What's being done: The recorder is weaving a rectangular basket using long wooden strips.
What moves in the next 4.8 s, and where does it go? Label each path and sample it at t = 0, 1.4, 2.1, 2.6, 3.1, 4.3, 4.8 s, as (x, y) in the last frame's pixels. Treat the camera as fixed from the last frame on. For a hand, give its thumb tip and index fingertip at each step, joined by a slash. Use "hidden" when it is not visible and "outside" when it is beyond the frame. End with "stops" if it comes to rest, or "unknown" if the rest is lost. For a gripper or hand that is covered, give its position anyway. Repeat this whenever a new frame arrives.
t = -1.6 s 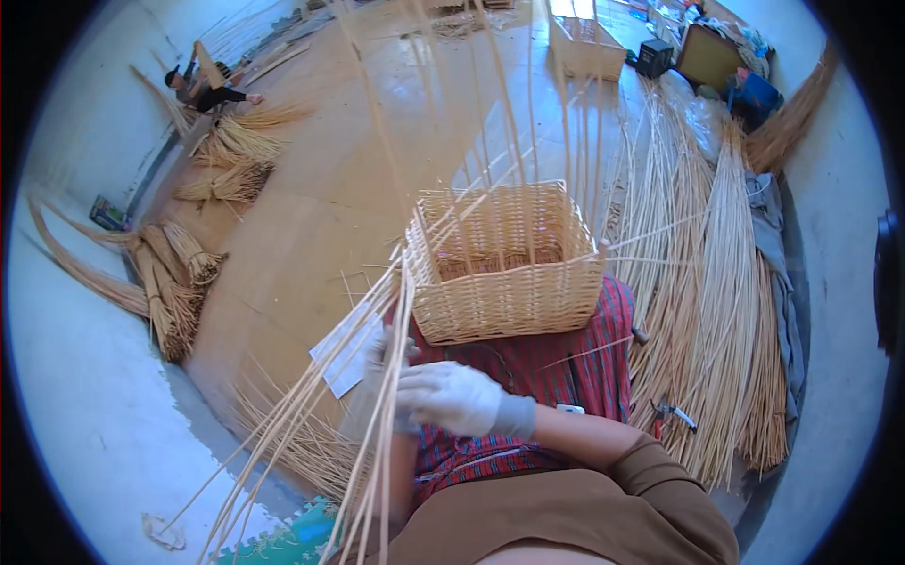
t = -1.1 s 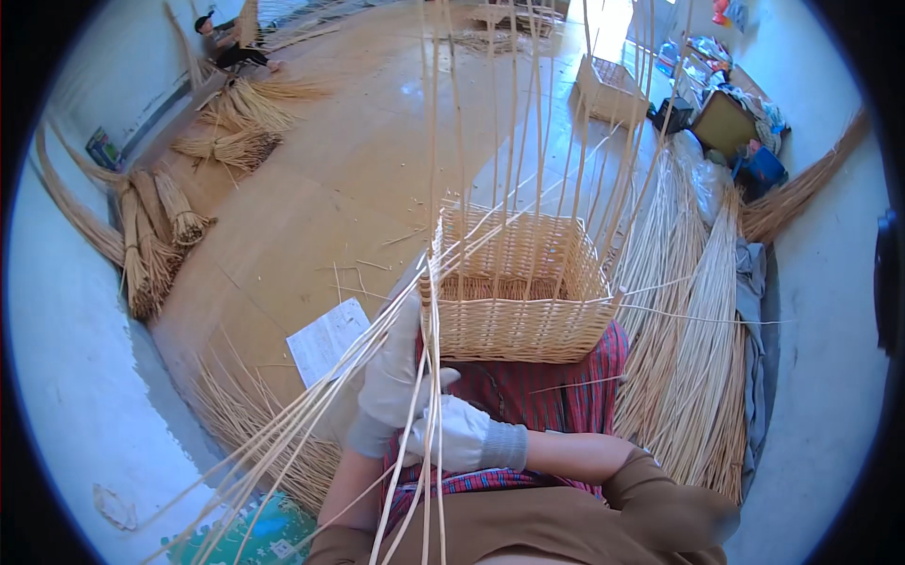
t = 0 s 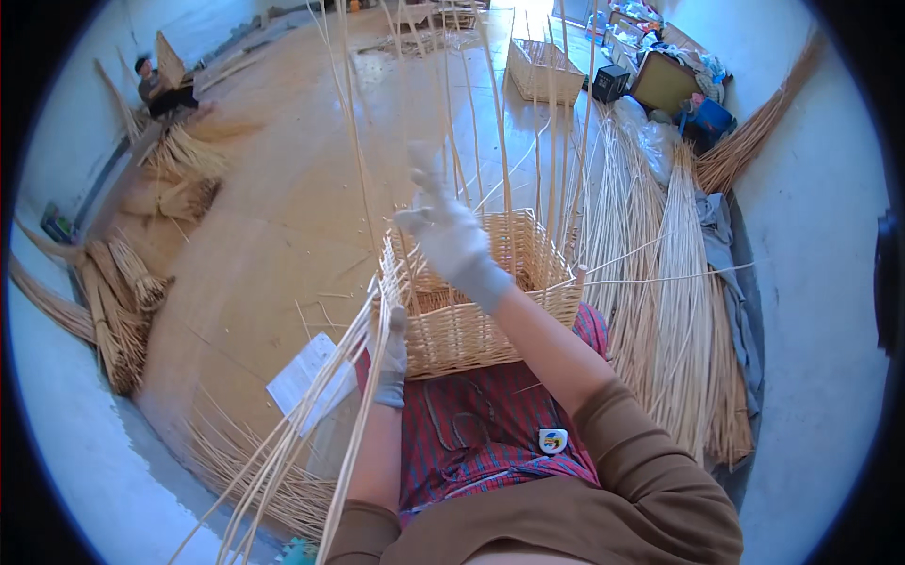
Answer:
left hand: (401, 309)/(388, 295) (500, 319)/(520, 282) (365, 368)/(367, 351) (397, 359)/(390, 341) (430, 305)/(428, 288) (480, 273)/(472, 262) (533, 281)/(525, 284)
right hand: (416, 224)/(418, 184) (604, 288)/(608, 267) (373, 450)/(341, 454) (515, 275)/(517, 263) (496, 262)/(496, 234) (623, 296)/(622, 291) (636, 209)/(634, 190)

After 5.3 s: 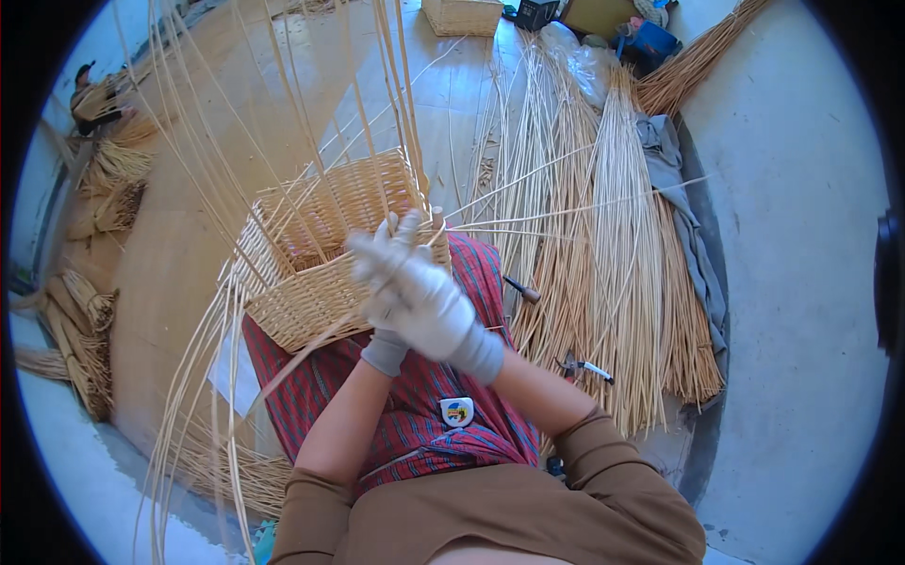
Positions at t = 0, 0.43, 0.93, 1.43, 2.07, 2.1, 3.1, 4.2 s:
left hand: (387, 249)/(391, 213) (407, 158)/(412, 132) (243, 331)/(249, 330) (266, 312)/(250, 265) (287, 270)/(264, 251) (286, 270)/(263, 252) (329, 250)/(329, 270) (290, 310)/(267, 288)
right hand: (369, 301)/(369, 221) (420, 212)/(445, 182) (398, 239)/(410, 219) (306, 402)/(297, 394) (259, 191)/(251, 150) (254, 180)/(248, 138) (385, 194)/(379, 180) (251, 233)/(268, 199)

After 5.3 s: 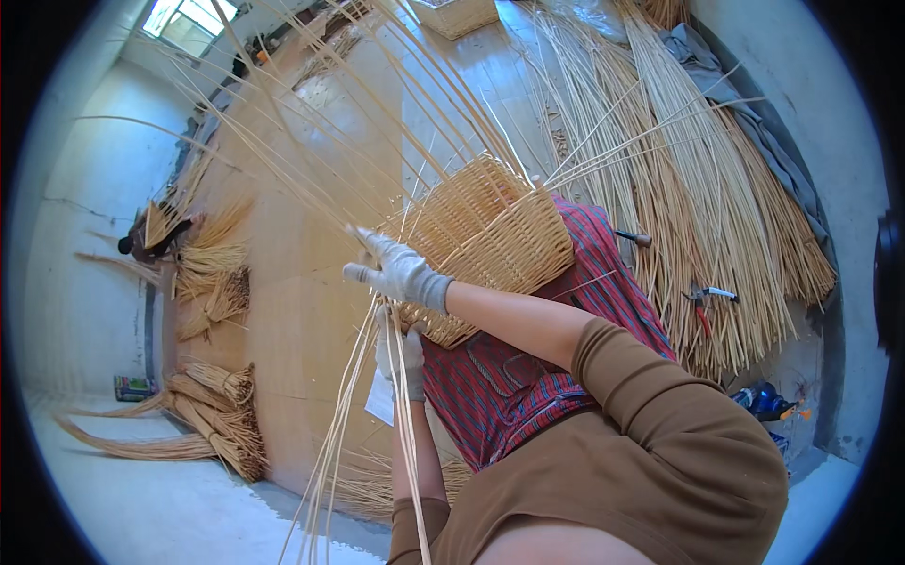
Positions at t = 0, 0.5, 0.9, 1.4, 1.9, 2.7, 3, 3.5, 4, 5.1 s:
rectangular wicker basket in progress with long weaving strips: (478, 250) (470, 255) (471, 248) (470, 249) (469, 251) (463, 252) (459, 251) (466, 250) (468, 252) (454, 250)
left hand: (423, 323)/(392, 311) (415, 312)/(399, 299) (419, 260)/(427, 259) (429, 251)/(435, 273) (462, 236)/(459, 240) (507, 240)/(511, 194) (533, 216)/(508, 187) (525, 143)/(490, 110) (391, 350)/(386, 346) (406, 338)/(383, 316)
right hand: (345, 265)/(352, 234) (486, 219)/(483, 219) (394, 203)/(375, 177) (488, 213)/(479, 219) (437, 178)/(415, 143) (570, 108)/(564, 94) (511, 234)/(486, 192) (510, 185)/(526, 170) (500, 309)/(493, 270) (431, 436)/(434, 419)

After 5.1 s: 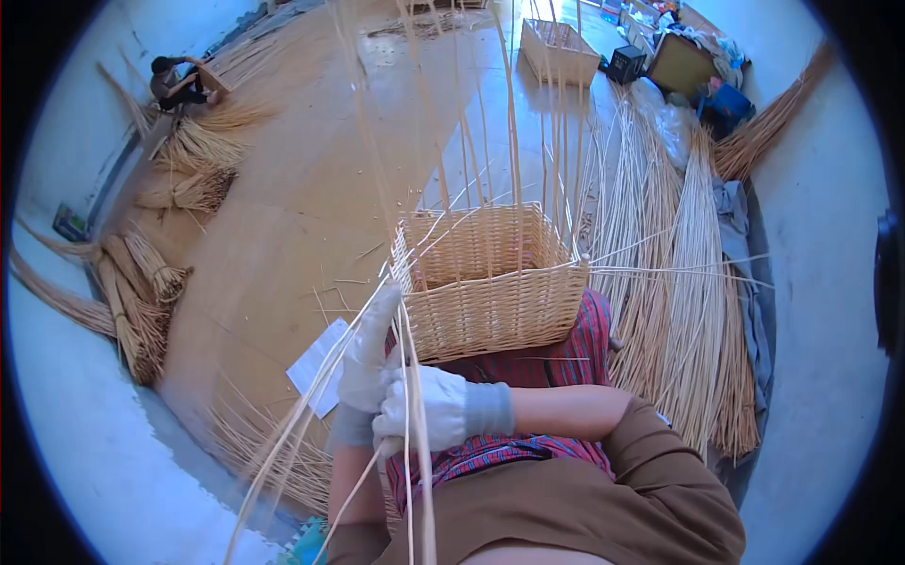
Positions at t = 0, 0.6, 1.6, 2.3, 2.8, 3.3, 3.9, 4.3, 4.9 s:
left hand: (399, 340)/(385, 307) (414, 304)/(384, 280) (457, 294)/(443, 281) (518, 311)/(516, 258) (443, 308)/(428, 290) (370, 329)/(371, 318) (421, 292)/(414, 270) (434, 275)/(430, 253) (465, 258)/(458, 254)
right hand: (392, 448)/(398, 432) (531, 275)/(522, 268) (538, 279)/(537, 272) (547, 222)/(552, 194) (549, 297)/(544, 280) (380, 405)/(351, 397) (501, 258)/(507, 246) (476, 228)/(484, 187) (549, 266)/(553, 260)

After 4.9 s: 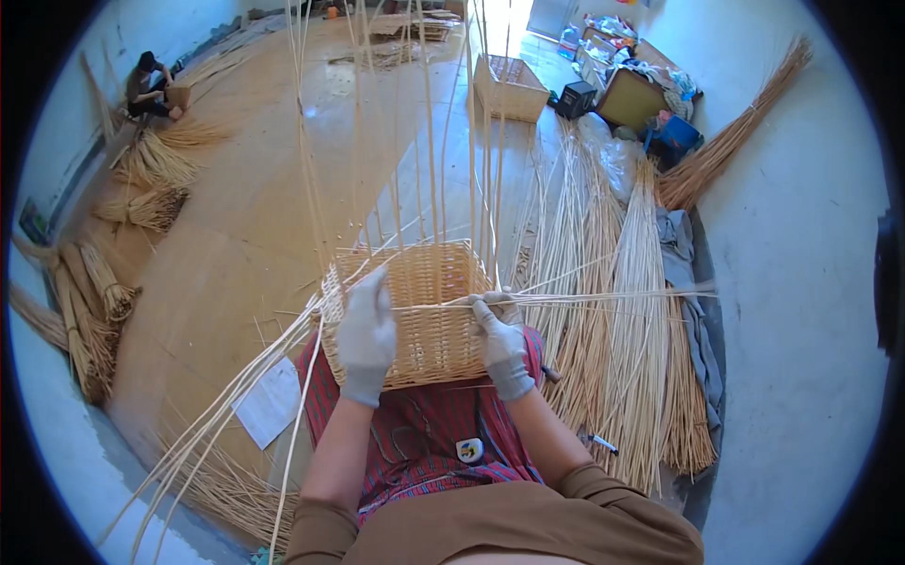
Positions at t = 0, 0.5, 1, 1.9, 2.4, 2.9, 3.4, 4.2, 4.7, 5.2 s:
left hand: (392, 292)/(386, 288) (428, 291)/(413, 283) (459, 309)/(464, 270) (464, 335)/(478, 295) unknown
right hand: (478, 300)/(482, 293) (501, 284)/(513, 256) (528, 279)/(540, 269) (591, 426)/(610, 434) (601, 431)/(622, 435) (620, 351)/(637, 374) (318, 411)/(312, 394) (337, 244)/(339, 202) (463, 308)/(464, 301) (453, 258)/(450, 237)

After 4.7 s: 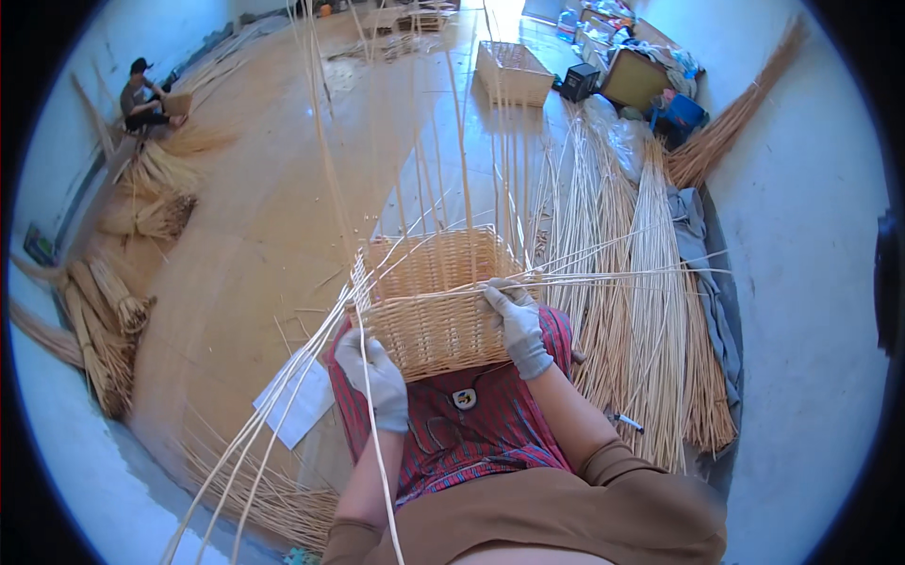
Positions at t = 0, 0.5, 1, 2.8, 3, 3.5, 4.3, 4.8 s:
left hand: (377, 334)/(355, 310) (425, 292)/(423, 270) (474, 318)/(472, 272) (399, 345)/(385, 300) (403, 342)/(391, 294) (447, 328)/(444, 281) (494, 300)/(519, 265) (510, 298)/(525, 275)
right hand: (491, 292)/(491, 286) (481, 243)/(478, 222) (502, 216)/(503, 181) (448, 284)/(445, 275) (405, 228)/(416, 186) (460, 226)/(476, 184) (548, 269)/(556, 261) (544, 270)/(542, 266)

